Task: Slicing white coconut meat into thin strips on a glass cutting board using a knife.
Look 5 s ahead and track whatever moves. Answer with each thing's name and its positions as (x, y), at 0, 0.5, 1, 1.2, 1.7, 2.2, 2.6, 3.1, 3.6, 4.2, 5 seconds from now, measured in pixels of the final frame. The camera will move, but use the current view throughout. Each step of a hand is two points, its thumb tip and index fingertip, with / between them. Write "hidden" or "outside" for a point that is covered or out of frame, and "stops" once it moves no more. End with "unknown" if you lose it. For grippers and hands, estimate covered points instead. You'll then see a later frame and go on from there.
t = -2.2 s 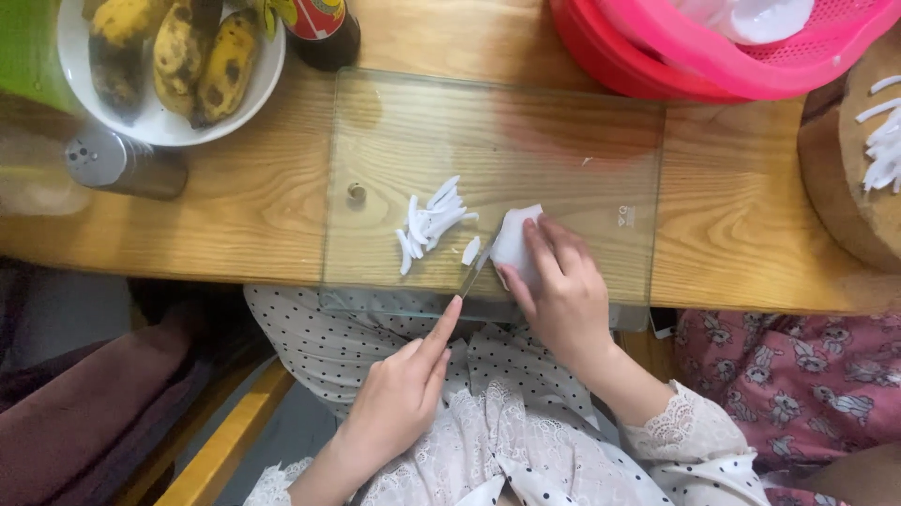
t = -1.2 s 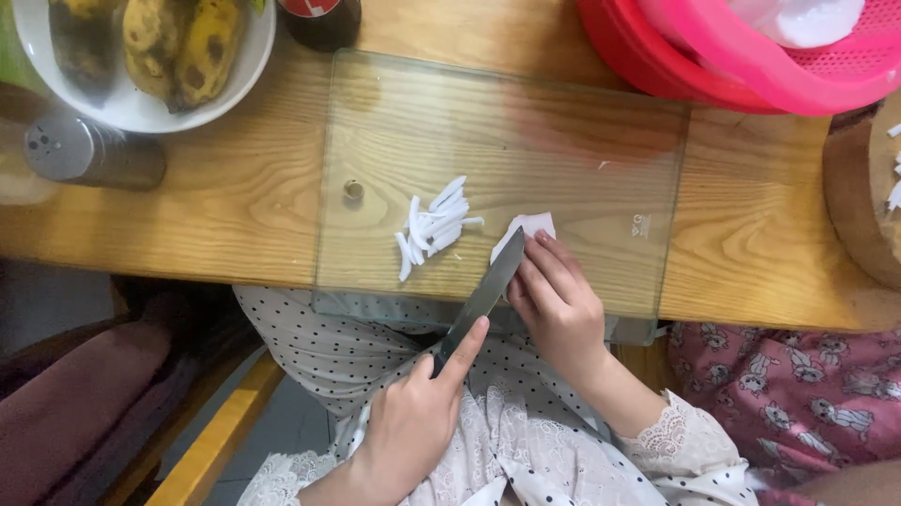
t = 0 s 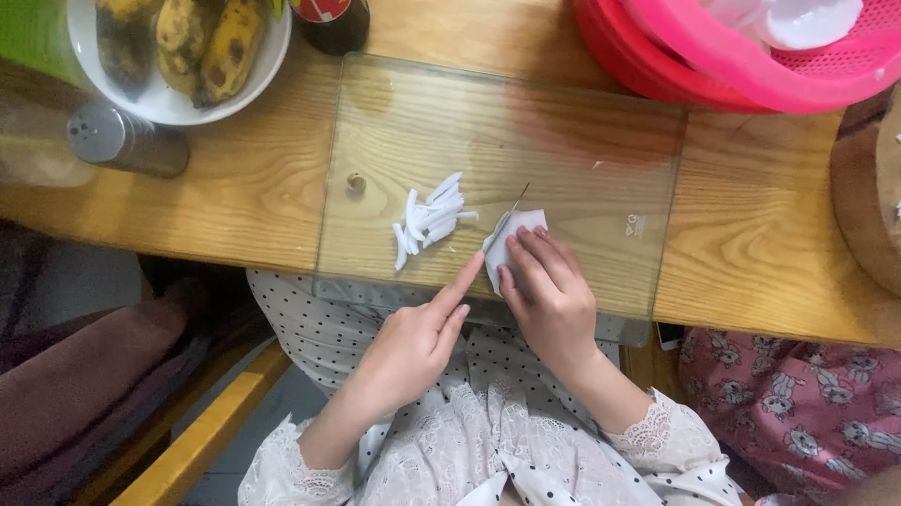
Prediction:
black-handled kitchen knife: (486, 250) (475, 282) (476, 299) (480, 287) (495, 260) (456, 266) (435, 276) (433, 283) (477, 292) (485, 282) (491, 267)
flat piece of white coconut meat: (515, 249) (517, 251) (515, 247) (517, 246) (523, 247) (522, 266) (517, 272) (517, 272) (519, 265) stops
left hand: (458, 310)/(476, 257) (458, 354)/(472, 295) (461, 370)/(481, 314) (462, 359)/(484, 301) (483, 322)/(503, 264) (451, 330)/(462, 278) (418, 329)/(435, 291) (411, 350)/(422, 295) (458, 361)/(478, 306) (470, 347)/(486, 292) (476, 331)/(488, 269)
right hand: (503, 264)/(508, 240) (508, 262)/(511, 244) (513, 258)/(511, 248) (512, 259)/(510, 246) (509, 258)/(514, 247) (532, 272)/(529, 250) (447, 306)/(440, 270) (534, 245)/(523, 221) (510, 286)/(510, 263) stops

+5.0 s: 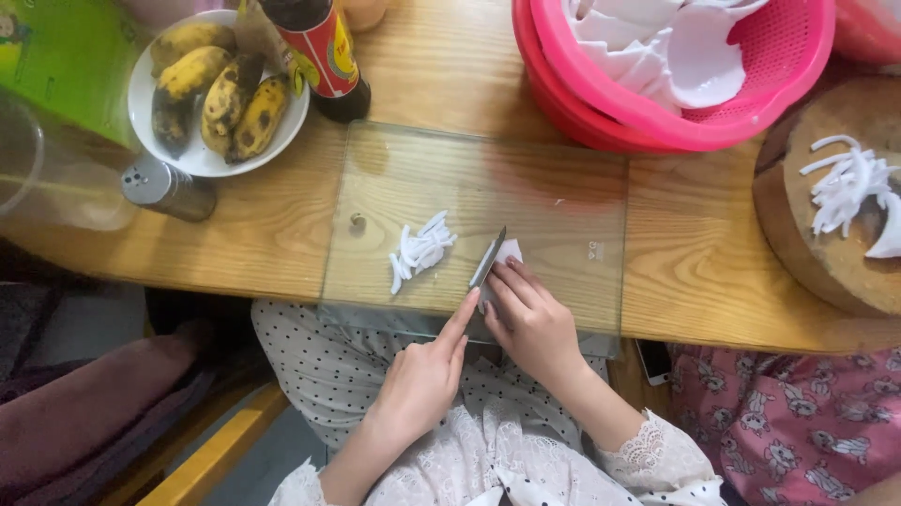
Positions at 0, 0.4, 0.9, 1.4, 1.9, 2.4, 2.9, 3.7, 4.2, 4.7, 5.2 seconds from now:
black-handled kitchen knife: (474, 285) (467, 268) (451, 286) (437, 295) (444, 299) (467, 311) (471, 305) (481, 281) (474, 291) (441, 316) (456, 308)
left hand: (463, 343)/(472, 288) (463, 321)/(469, 268) (446, 338)/(454, 299) (434, 347)/(442, 307) (431, 356)/(434, 310) (450, 375)/(471, 325) (456, 371)/(473, 318) (469, 332)/(483, 282) (470, 341)/(484, 296) (444, 362)/(459, 323) (444, 377)/(458, 325)
right hand: (490, 299)/(489, 277) (487, 300)/(487, 276) (460, 307)/(458, 283) (444, 303)/(431, 257) (490, 303)/(487, 280) (490, 294)/(490, 281) (488, 294)/(490, 281) (488, 294)/(491, 280) (506, 288)/(497, 278) (452, 311)/(437, 282) (495, 299)/(491, 281)

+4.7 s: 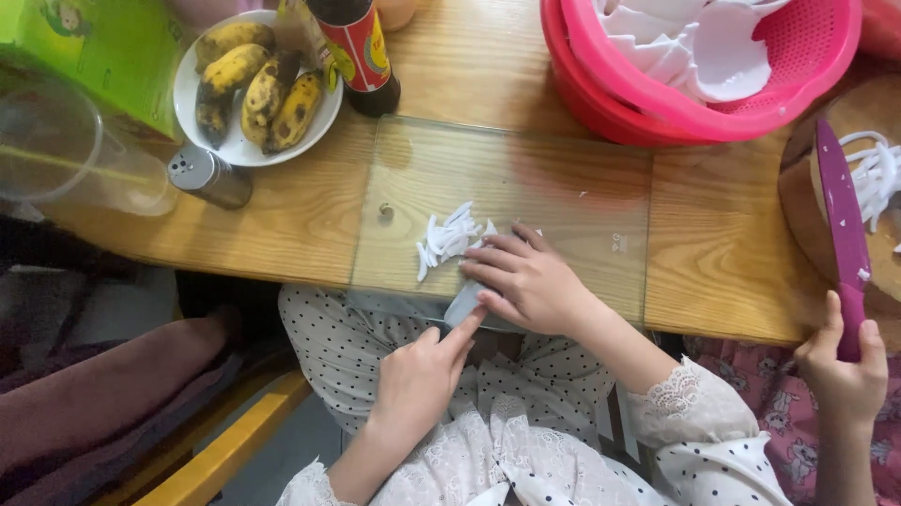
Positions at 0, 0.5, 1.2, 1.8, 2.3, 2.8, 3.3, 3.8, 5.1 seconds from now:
black-handled kitchen knife: (466, 301) (481, 292) (497, 293) (504, 270) (504, 268) (476, 292) (462, 301) (496, 297) (512, 266)
left hand: (468, 345)/(484, 307) (469, 359)/(483, 309) (486, 355)/(500, 303) (491, 320)/(503, 276) (493, 318)/(504, 271) (471, 344)/(483, 306) (442, 358)/(451, 311) (481, 366)/(498, 308) (498, 323)/(513, 270)
right hand: (478, 294)/(463, 267) (520, 284)/(516, 267) (521, 277)/(520, 266) (520, 276)/(517, 261) (520, 275)/(519, 262) (501, 305)/(495, 285) (529, 262)/(516, 245) (524, 279)/(522, 263) (527, 272)/(521, 258)

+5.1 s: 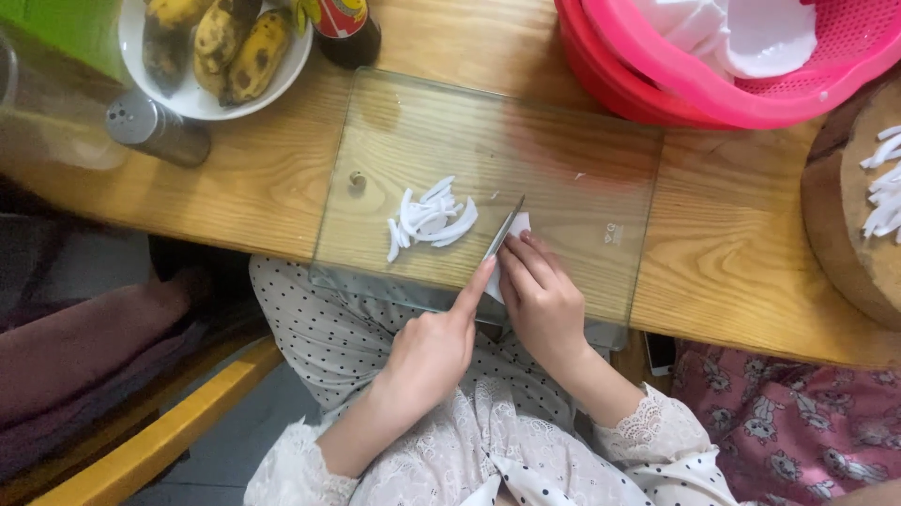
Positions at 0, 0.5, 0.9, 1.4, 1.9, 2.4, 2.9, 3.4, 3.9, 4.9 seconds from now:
black-handled kitchen knife: (489, 256) (454, 272) (440, 277) (443, 277) (475, 287) (481, 286) (494, 255) (486, 232) (461, 278) (465, 284)
flat piece of white coconut meat: (510, 260) (507, 276) (485, 280) (485, 280) (493, 269) (503, 265) (509, 261) (505, 263) (510, 246) (499, 265)
left hand: (468, 317)/(490, 261) (439, 331)/(458, 282) (425, 335)/(445, 295) (425, 346)/(435, 292) (457, 366)/(471, 302) (460, 365)/(477, 305) (476, 318)/(496, 262) (474, 294)/(491, 236) (437, 335)/(471, 294) (444, 355)/(455, 296)
right hand: (505, 263)/(500, 248) (533, 270)/(518, 251) (455, 307)/(443, 277) (514, 256)/(501, 230) (505, 273)/(504, 246) (502, 266)/(507, 247) (505, 267)/(505, 245) (509, 266)/(505, 244) (481, 287)/(475, 265) (512, 273)/(511, 243)

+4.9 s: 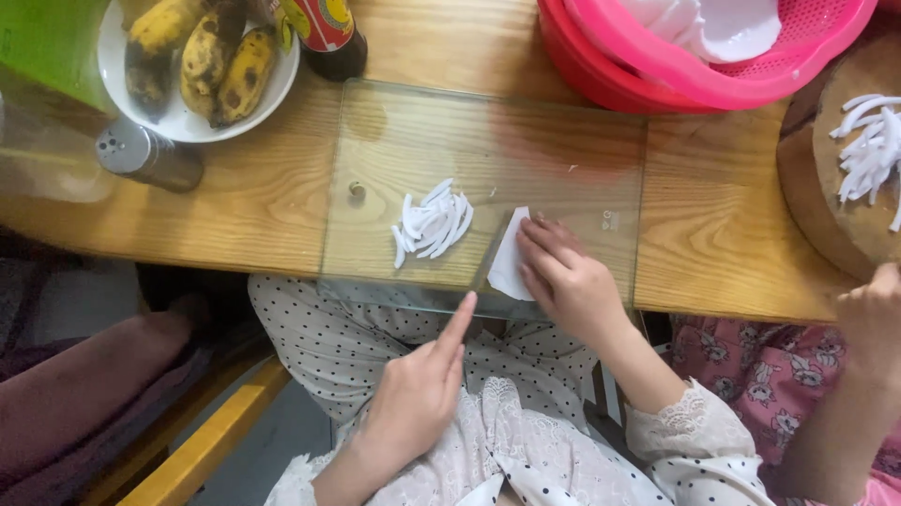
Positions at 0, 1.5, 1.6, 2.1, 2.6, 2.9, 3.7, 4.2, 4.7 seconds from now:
black-handled kitchen knife: (477, 281) (499, 253) (482, 251) (448, 279) (439, 302) (358, 314) (423, 302) (428, 296) (423, 277)
flat piece of white coconut meat: (512, 259) (515, 258) (516, 258) (521, 276) stops
left hand: (463, 353)/(469, 294) (489, 313)/(502, 256) (477, 316)/(484, 260) (437, 334)/(459, 294) (427, 361)/(443, 314) (356, 348)/(339, 295) (420, 319)/(408, 270) (423, 307)/(412, 255) (431, 317)/(424, 266)
right hand: (522, 266)/(519, 238) (515, 256)/(513, 232) (517, 255)/(514, 231) (476, 296)/(466, 272) (468, 265)/(447, 233) (493, 240)/(451, 197) (461, 227)/(435, 191) (463, 225)/(443, 190) (477, 245)/(432, 220)

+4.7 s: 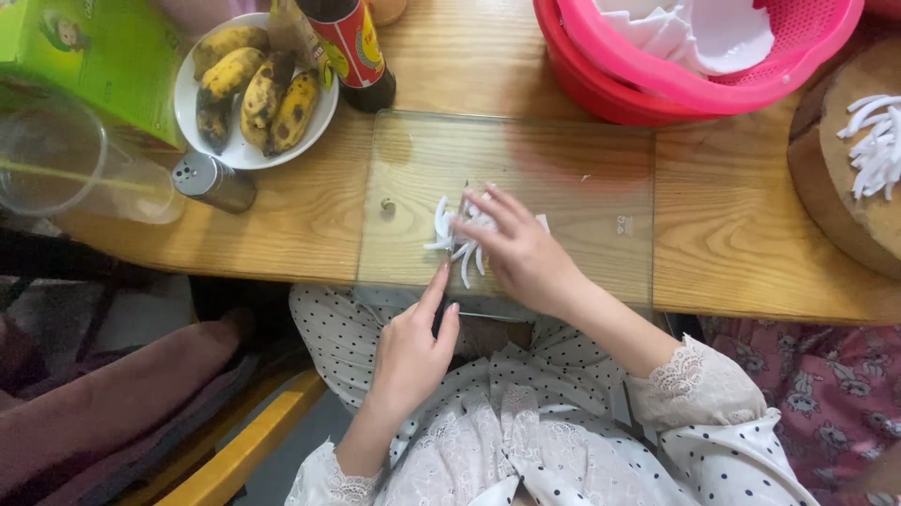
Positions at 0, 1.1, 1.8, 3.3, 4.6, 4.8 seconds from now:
black-handled kitchen knife: (448, 274) (414, 284) (400, 275) (468, 239) (468, 250) (489, 219)
bunch of thin coconut strips: (463, 235) (460, 225) (454, 229) (484, 201) (486, 205) (491, 196)
left hand: (456, 310)/(449, 265) (415, 311)/(400, 266) (402, 307)/(391, 256) (470, 295)/(475, 248) (467, 277)/(465, 225) (483, 277)/(487, 231)
right hand: (497, 245)/(454, 222) (481, 237)/(498, 191) (452, 218)/(451, 192) (512, 171)/(485, 161) stops

